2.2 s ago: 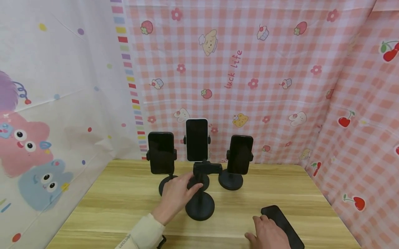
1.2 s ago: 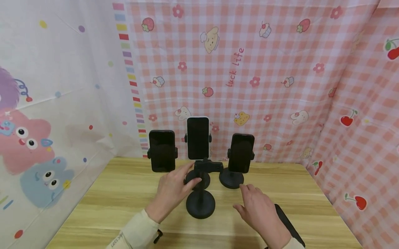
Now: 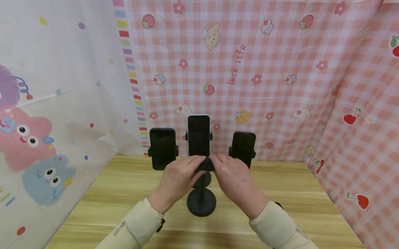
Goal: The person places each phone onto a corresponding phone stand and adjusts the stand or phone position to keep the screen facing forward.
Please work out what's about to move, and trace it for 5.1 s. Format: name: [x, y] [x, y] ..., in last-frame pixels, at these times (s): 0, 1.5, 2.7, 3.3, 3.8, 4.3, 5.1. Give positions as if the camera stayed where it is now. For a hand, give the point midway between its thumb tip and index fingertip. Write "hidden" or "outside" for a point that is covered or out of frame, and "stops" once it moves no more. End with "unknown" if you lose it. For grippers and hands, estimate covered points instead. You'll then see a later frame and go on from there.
black smartphone: [279, 205] [279, 205] [279, 205] [279, 205] [279, 205] [279, 231] [282, 228]
left hand: [204, 163] [203, 161] [199, 165] [190, 184] [184, 195] stops
right hand: [210, 162] [211, 163] [225, 167] [242, 181] unknown

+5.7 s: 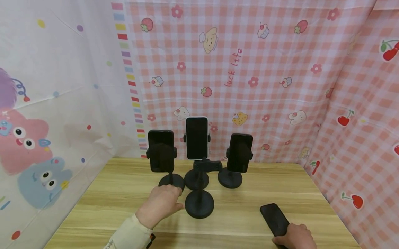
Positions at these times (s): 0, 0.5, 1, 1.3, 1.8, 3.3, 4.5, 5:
black smartphone: [279, 224] [279, 225] [277, 224] [274, 222] [268, 211] [247, 186] [227, 171] [216, 171]
left hand: [182, 200] [181, 201] [181, 201] [182, 200] [183, 199] [193, 180] [200, 168] [203, 169]
right hand: [276, 233] [276, 234] [275, 232] [272, 231] [266, 221] [244, 191] [225, 177] [214, 175]

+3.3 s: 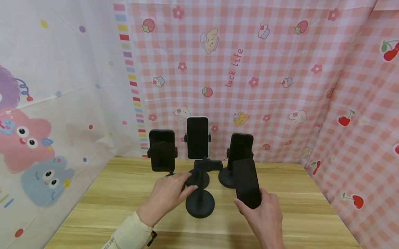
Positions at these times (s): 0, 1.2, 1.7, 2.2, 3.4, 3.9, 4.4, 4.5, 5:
black smartphone: [247, 185] [227, 168] [216, 168] [216, 165] stops
left hand: [193, 179] [201, 167] stops
right hand: [245, 191] [225, 176] [214, 175] [214, 172] stops

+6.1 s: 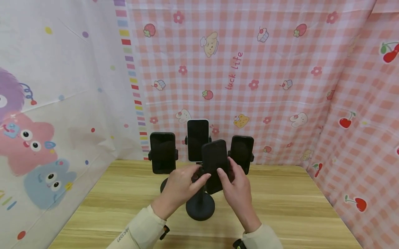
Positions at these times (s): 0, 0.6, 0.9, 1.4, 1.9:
black smartphone: [215, 166] [207, 168] [205, 167] [202, 168] hidden
left hand: [205, 172] [197, 169] [194, 169] [192, 170] unknown
right hand: [221, 162] [213, 164] [210, 166] [209, 166] unknown

